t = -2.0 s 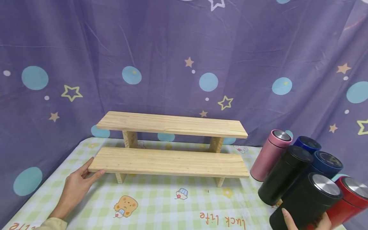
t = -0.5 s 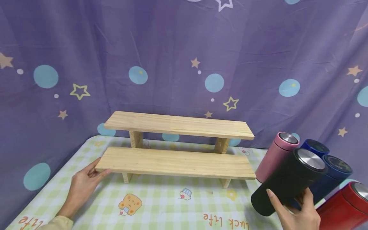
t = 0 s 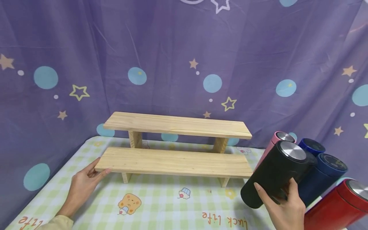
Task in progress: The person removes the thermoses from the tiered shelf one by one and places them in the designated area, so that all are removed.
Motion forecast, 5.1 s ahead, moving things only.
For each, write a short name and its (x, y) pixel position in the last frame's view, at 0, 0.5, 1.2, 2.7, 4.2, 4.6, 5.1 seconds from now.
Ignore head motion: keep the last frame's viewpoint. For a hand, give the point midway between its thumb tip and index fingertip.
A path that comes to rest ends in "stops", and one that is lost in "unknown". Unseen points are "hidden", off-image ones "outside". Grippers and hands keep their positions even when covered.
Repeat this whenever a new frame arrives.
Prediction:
black thermos with silver top: (274, 174) (255, 160) (235, 147) (201, 112) (181, 97) (182, 97) (179, 97)
right hand: (265, 177) (246, 166) (226, 151) (193, 115) (175, 98) stops

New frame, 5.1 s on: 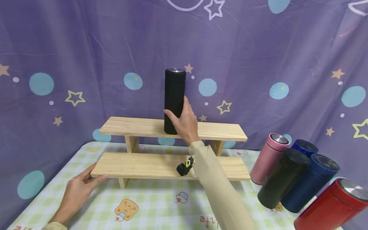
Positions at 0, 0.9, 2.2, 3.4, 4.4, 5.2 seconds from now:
right hand: (170, 102) (180, 120) (228, 157) (273, 186) (285, 184) (282, 178)

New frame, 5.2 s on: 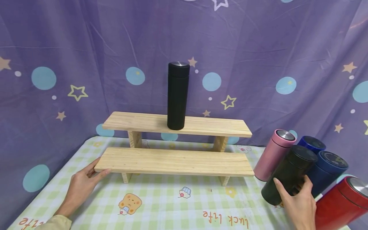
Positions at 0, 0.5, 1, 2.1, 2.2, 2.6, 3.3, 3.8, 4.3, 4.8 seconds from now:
all-black thermos: (289, 174) (289, 174) (287, 175) (291, 164) (290, 163) (283, 156) (269, 143) (255, 136) (246, 128) (236, 121)
right hand: (288, 176) (286, 176) (284, 176) (282, 167) (281, 166) (274, 159) (261, 147) (247, 140) (238, 131) (229, 123)

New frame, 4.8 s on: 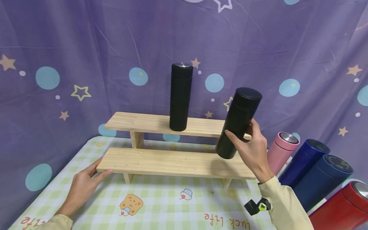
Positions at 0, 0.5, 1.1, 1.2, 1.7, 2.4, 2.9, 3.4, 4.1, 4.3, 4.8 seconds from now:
all-black thermos: (239, 123) (233, 115) (227, 106) (226, 105) (219, 101) (212, 100) stops
right hand: (232, 125) (225, 117) (220, 107) (219, 106) (212, 103) (207, 100) (207, 99) (208, 103) (223, 118) (230, 124) (247, 139)

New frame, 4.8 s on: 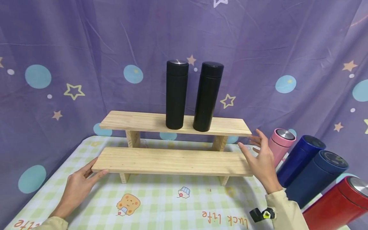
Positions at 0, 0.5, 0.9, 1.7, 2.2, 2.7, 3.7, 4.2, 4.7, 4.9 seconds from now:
pink thermos: (279, 147) (279, 147) (279, 147) (279, 147) (274, 154) (274, 154) (273, 154) (276, 149) (276, 144) (276, 142)
right hand: (244, 137) (257, 147) (270, 153) (274, 156) (271, 154) (271, 152) (271, 152) (272, 147) (273, 143) (273, 141)

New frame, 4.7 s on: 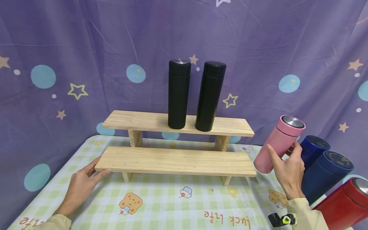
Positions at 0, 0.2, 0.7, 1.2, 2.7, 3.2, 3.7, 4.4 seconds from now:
pink thermos: (279, 144) (280, 142) (278, 135) (274, 129) (257, 109) (250, 103) (244, 101) (241, 100)
right hand: (276, 143) (276, 141) (273, 134) (269, 129) (253, 107) (246, 100) (239, 97) (237, 98)

